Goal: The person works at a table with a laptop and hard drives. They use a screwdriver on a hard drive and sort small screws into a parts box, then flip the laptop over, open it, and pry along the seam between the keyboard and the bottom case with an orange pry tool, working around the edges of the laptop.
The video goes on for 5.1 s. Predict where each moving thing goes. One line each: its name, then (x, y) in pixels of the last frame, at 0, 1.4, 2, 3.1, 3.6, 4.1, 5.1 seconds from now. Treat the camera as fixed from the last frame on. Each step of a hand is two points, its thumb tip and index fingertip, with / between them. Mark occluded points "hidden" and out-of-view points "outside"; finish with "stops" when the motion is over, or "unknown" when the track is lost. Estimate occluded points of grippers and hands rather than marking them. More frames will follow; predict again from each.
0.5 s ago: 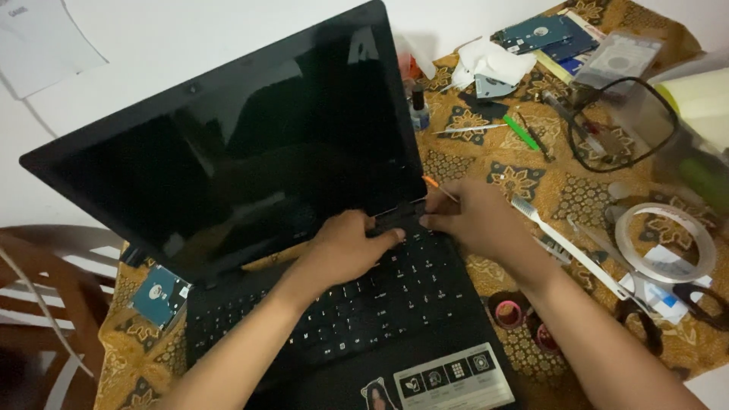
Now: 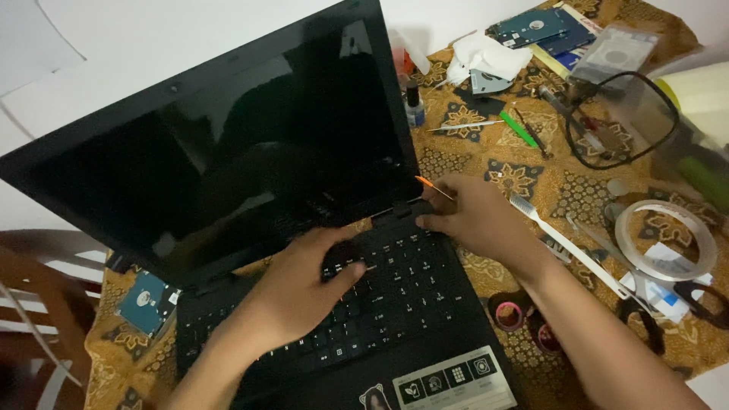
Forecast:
orange-tipped pry tool: (433, 188) (514, 160) (259, 251) outside outside outside outside
left hand: (359, 266)/(347, 229) (143, 315)/(126, 315) (153, 321)/(127, 322) outside/(189, 369) outside outside outside
right hand: (420, 224)/(433, 205) (488, 194)/(507, 200) (288, 240)/(253, 235) outside outside outside outside

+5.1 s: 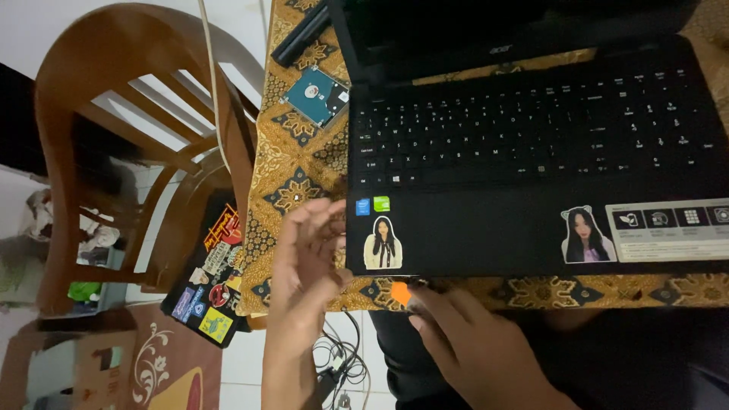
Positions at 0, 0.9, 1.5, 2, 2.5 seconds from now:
orange-tipped pry tool: (407, 297) (710, 291) outside outside outside
left hand: (345, 283)/(333, 204) (402, 287)/(366, 225) (436, 278)/(386, 215) (721, 301)/outside outside/(722, 279)
right hand: (417, 330)/(410, 285) (715, 317)/outside outside outside outside

